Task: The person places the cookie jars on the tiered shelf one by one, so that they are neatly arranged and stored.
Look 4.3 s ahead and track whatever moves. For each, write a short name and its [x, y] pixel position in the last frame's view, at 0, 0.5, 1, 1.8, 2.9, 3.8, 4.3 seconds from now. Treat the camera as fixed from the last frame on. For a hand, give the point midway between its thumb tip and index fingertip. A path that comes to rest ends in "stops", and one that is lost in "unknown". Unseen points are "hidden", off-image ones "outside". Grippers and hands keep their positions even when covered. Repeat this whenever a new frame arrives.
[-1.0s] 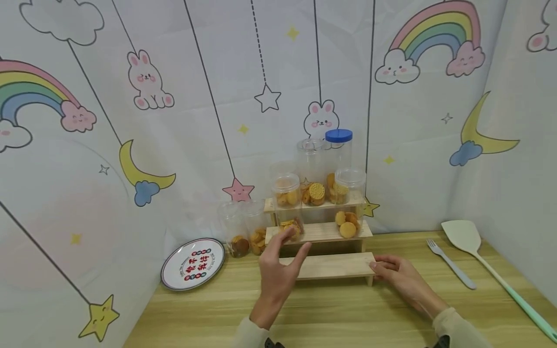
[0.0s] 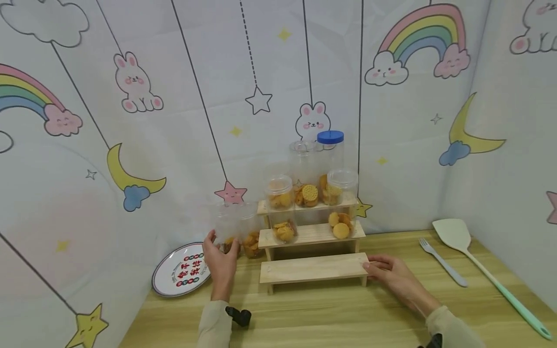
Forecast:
clear jar with brown and golden cookies: [227, 232] [227, 231] [226, 233] [226, 241] [305, 244] [349, 241] [349, 241]
left hand: [222, 234] [221, 231] [220, 230] [222, 240] [301, 247] [340, 245] [337, 247]

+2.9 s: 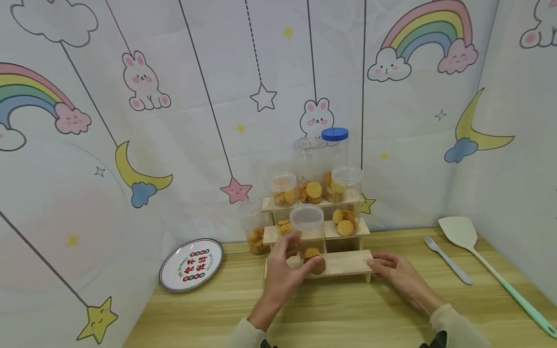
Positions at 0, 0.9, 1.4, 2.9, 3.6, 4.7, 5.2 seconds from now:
clear jar with brown and golden cookies: [309, 241] [353, 238] stops
clear jar of orange cookies: [255, 229] [255, 229] [255, 229] [252, 227] [250, 227] [257, 242] [284, 246]
left hand: [305, 243] [344, 242] [341, 244] [250, 228] [245, 229] [254, 244] [280, 248]

